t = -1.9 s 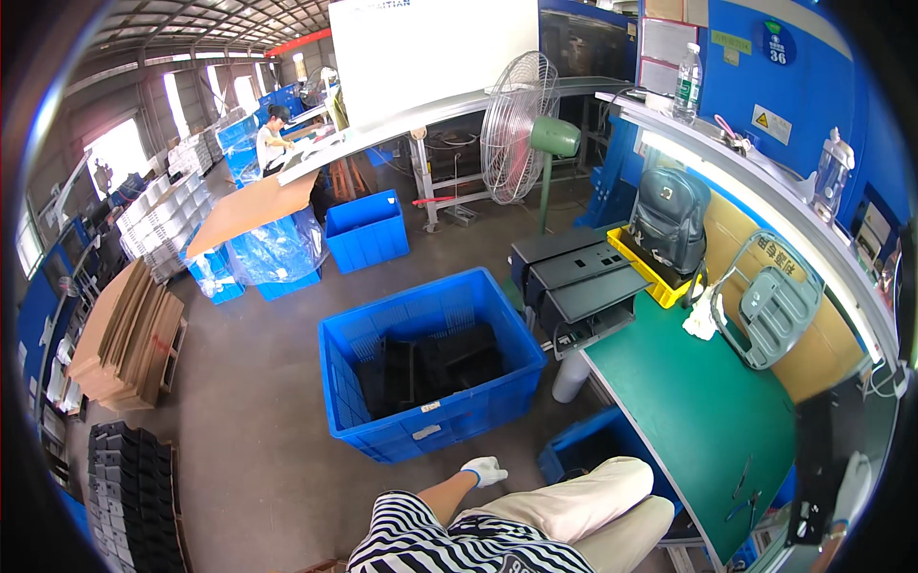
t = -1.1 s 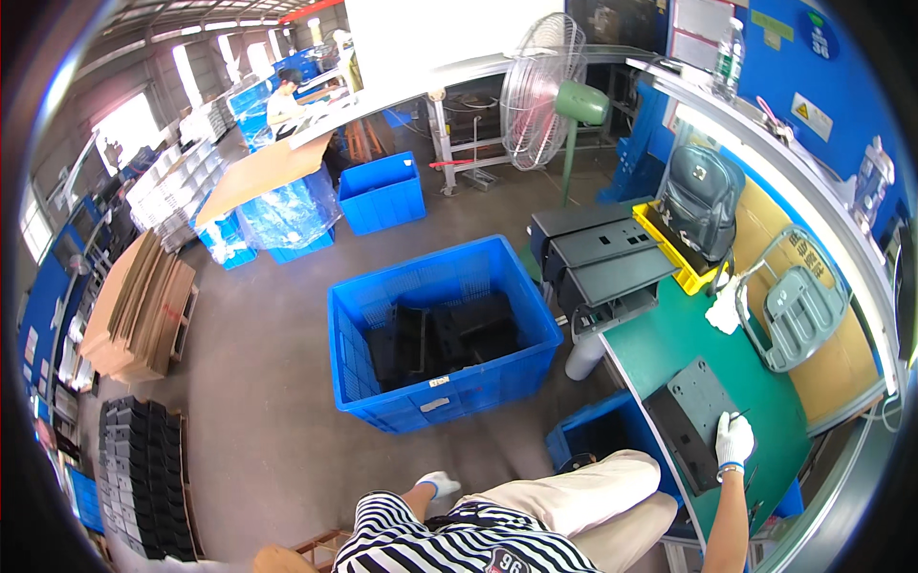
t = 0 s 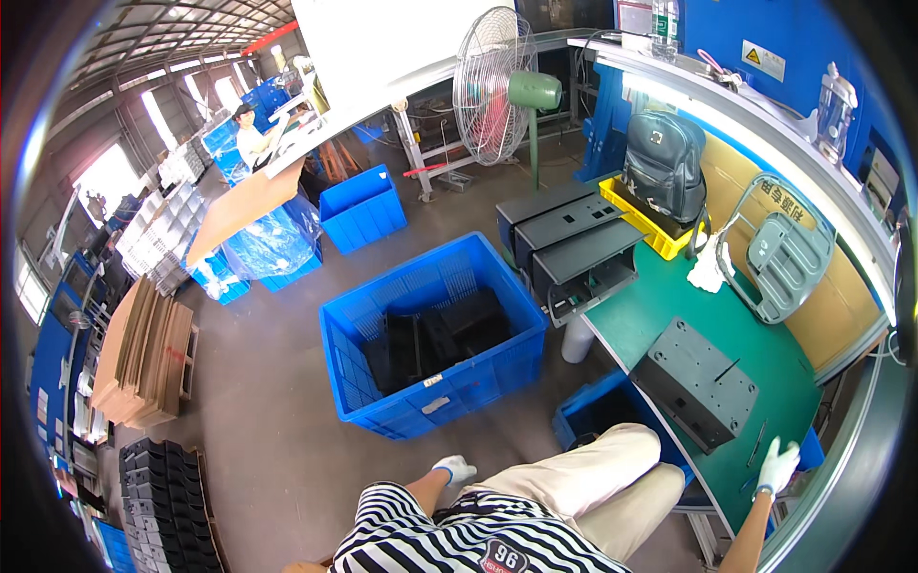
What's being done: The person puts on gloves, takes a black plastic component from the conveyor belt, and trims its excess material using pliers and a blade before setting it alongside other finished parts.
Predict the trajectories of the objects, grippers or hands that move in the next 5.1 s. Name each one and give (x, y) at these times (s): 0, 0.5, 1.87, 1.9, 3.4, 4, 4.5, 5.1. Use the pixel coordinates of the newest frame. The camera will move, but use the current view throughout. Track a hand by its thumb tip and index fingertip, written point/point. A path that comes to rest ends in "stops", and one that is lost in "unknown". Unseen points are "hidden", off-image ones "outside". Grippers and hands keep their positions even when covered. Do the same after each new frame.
blue-handled cutting pliers: (767, 476) (767, 476) (767, 476) (767, 476) (737, 396) (736, 396) (738, 398) (778, 466)
thin black plastic sprue: (726, 371) (726, 371) (726, 371) (726, 371) (731, 362) (730, 362) (729, 361) (606, 403)
left hand: (476, 469)/(466, 477) (475, 473)/(464, 479) (514, 416)/(501, 415) (522, 408)/(510, 407) (731, 369)/(725, 369) (730, 369)/(724, 369) (730, 368)/(724, 366) (612, 406)/(608, 404)
right hand: (778, 441)/(792, 445) (750, 484)/(776, 484) (749, 494)/(758, 496) (752, 489)/(763, 491) (741, 419)/(744, 390) (739, 420)/(742, 392) (743, 415)/(744, 399) (759, 480)/(772, 486)

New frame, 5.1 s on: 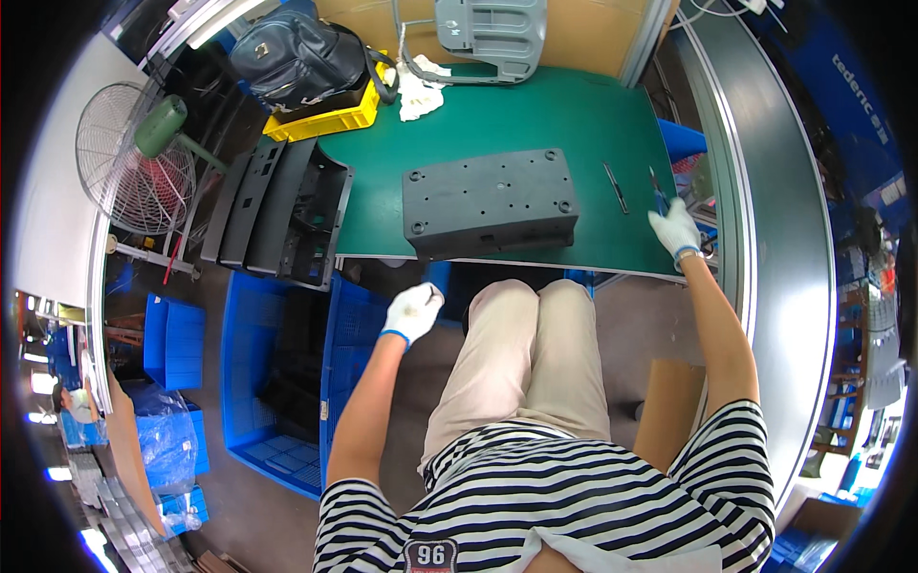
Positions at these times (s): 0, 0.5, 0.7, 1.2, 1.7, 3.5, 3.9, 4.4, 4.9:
black plastic housing: (489, 202) (489, 202) (489, 202) (489, 204) (486, 224) hidden (546, 286) (448, 255) (462, 255)
blue-handled cutting pliers: (658, 195) (662, 210) stops
slim metal trimming knife: (615, 188) (615, 188) (612, 175) (607, 189) (643, 276) (648, 240) (642, 240) (614, 245) (573, 318)
left hand: (440, 291)/(436, 292) (485, 281)/(472, 261) (522, 259)/(488, 239) (522, 240)/(479, 238) (502, 281)/(466, 263) unknown
right hand: (651, 213)/(672, 205) (627, 200)/(644, 185) (620, 199)/(626, 184) (612, 210)/(612, 207) (632, 267)/(624, 269) (643, 279)/(634, 269) (624, 260)/(610, 247) (592, 265)/(556, 253) (572, 312)/(559, 314)

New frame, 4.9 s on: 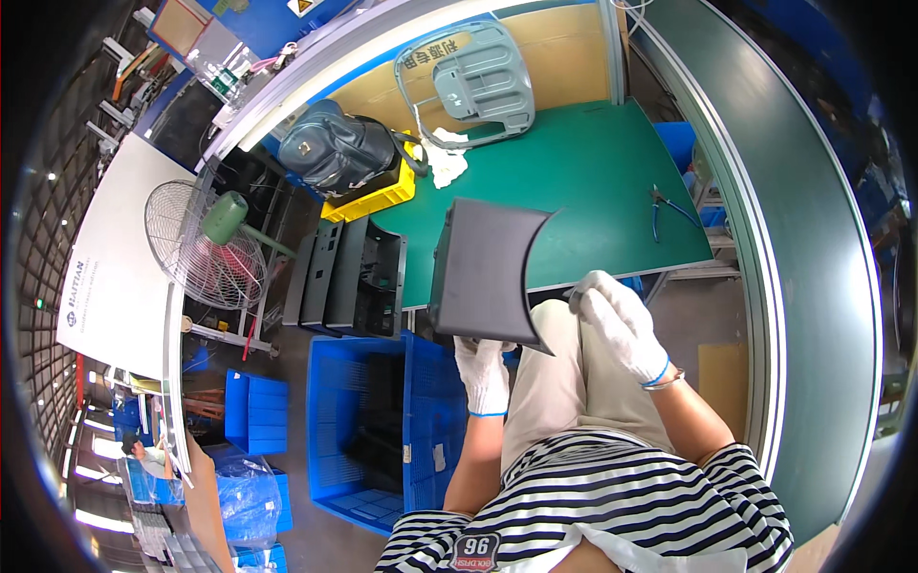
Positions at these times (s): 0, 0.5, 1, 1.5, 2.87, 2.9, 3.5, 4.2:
black plastic housing: (488, 272) (482, 276) (489, 274) (477, 280) (513, 247) (526, 246) (554, 254) (555, 254)
slim metal trimming knife: (569, 294) (542, 319) (534, 326) (530, 339) (588, 223) (587, 225) (574, 261) (573, 261)
left hand: (497, 325)/(482, 318) (491, 326)/(482, 324) (493, 329)/(485, 321) (481, 332)/(471, 324) (476, 280)/(504, 285) (487, 279)/(516, 284) (526, 282)/(560, 284) (526, 282)/(559, 285)
right hand: (585, 300)/(577, 306) (550, 322)/(560, 323) (546, 325)/(561, 326) (544, 335)/(560, 331) (597, 242)/(591, 239) (595, 245)/(592, 241) (583, 261)/(594, 255) (581, 260)/(595, 255)

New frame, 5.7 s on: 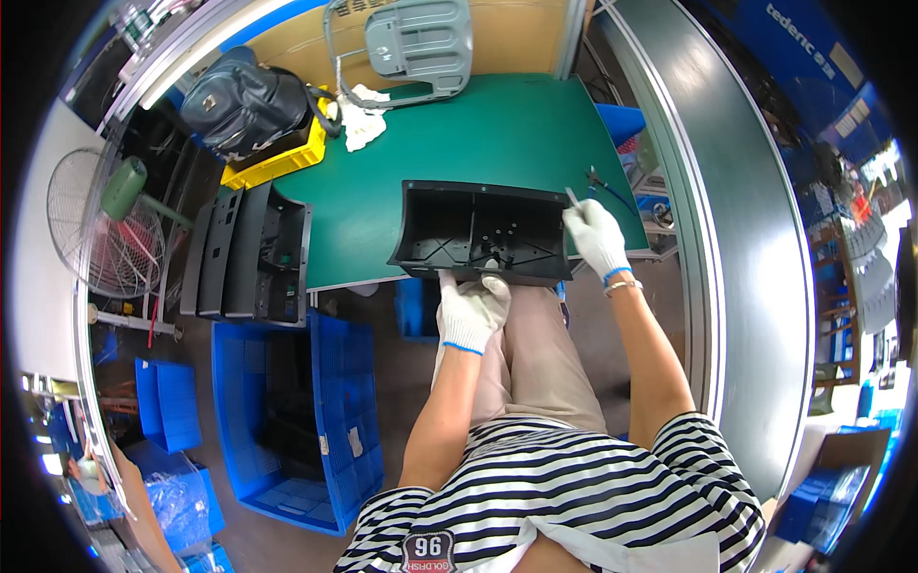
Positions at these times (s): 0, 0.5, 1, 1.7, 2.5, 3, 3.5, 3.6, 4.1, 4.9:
black plastic housing: (482, 232) (494, 228) (489, 238) (474, 245) (473, 259) (510, 336) (519, 338) (521, 339) (521, 354) (503, 348)
slim metal trimming knife: (574, 201) (637, 268) (579, 290) (566, 307) (605, 264) (563, 268) (567, 282) (566, 281) (557, 264) (536, 256)
left hand: (443, 267)/(482, 264) (531, 284)/(526, 264) (515, 303)/(515, 296) (503, 317)/(507, 309) (496, 329)/(489, 320) (503, 400)/(477, 376) (506, 408)/(486, 380) (508, 410)/(485, 382) (506, 425)/(483, 399) (503, 415)/(478, 392)
right hand: (568, 213)/(574, 218) (629, 274)/(640, 277) (591, 300)/(588, 312) (577, 315)/(576, 332) (588, 279)/(579, 286) (580, 276)/(578, 272) (584, 291)/(582, 284) (584, 291)/(582, 283) (565, 264)/(566, 262) (545, 258)/(555, 264)

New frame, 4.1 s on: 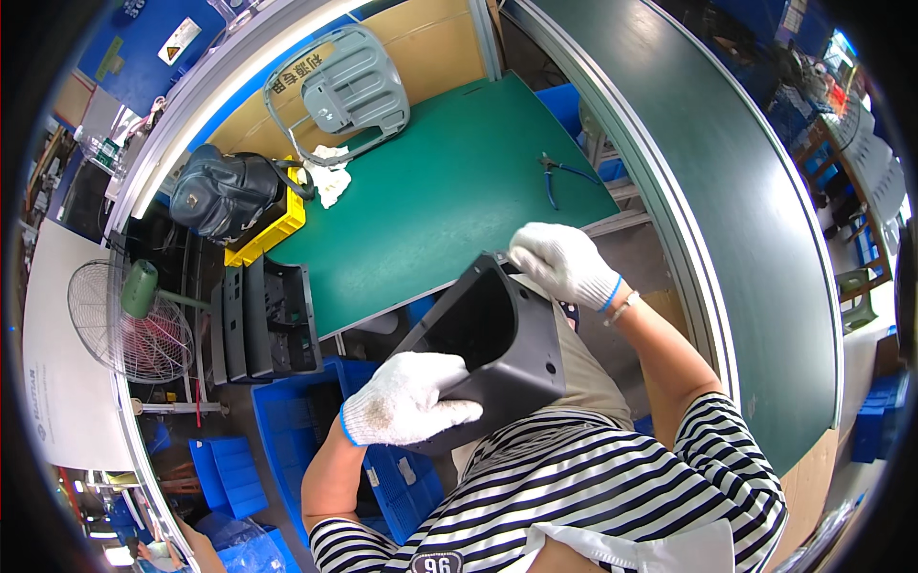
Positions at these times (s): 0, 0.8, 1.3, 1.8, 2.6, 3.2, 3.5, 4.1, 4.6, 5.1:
black plastic housing: (479, 348) (468, 347) (405, 279) (409, 251) (403, 255) (386, 254) (311, 275) (302, 301) stops
slim metal trimming knife: (506, 258) (487, 256) (606, 208) (535, 204) hidden hidden (512, 204) stops
left hand: (480, 417)/(453, 396) (483, 408)/(457, 392) (456, 311)/(446, 308) (467, 266)/(468, 258) (437, 403)/(434, 401) (438, 421)/(436, 418) (435, 426)/(434, 424) (430, 442)/(430, 441) stops
right hand: (514, 255)/(519, 253) (495, 256)/(510, 257) (590, 217)/(605, 217) (534, 215)/(539, 199) (439, 220)/(451, 206) (428, 256)/(432, 241) (331, 271)/(332, 275) (304, 310)/(306, 297) (299, 313)/(300, 301) (301, 314)/(301, 304)

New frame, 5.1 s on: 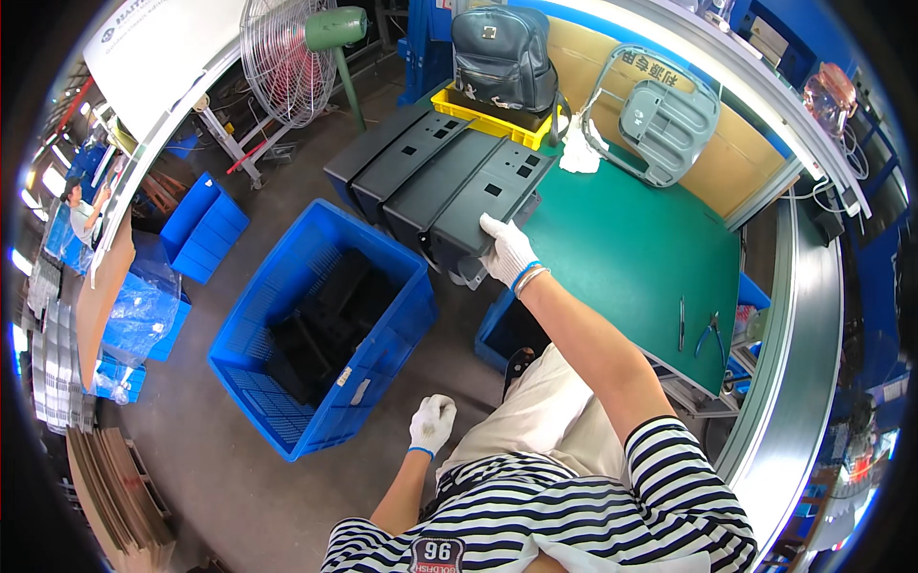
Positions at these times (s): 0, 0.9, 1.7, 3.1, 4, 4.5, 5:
left hand: (450, 406)/(449, 404) (445, 412)/(443, 410) (434, 439)/(428, 438) (497, 345)/(485, 350) (485, 337)/(477, 341) (478, 336)/(478, 337) (477, 338)/(472, 336)
right hand: (484, 215)/(486, 206) (520, 249)/(529, 236) (482, 367)/(487, 348) (502, 327)/(486, 342) (498, 321)/(484, 332) (488, 320)/(473, 334) (488, 320)/(474, 332)

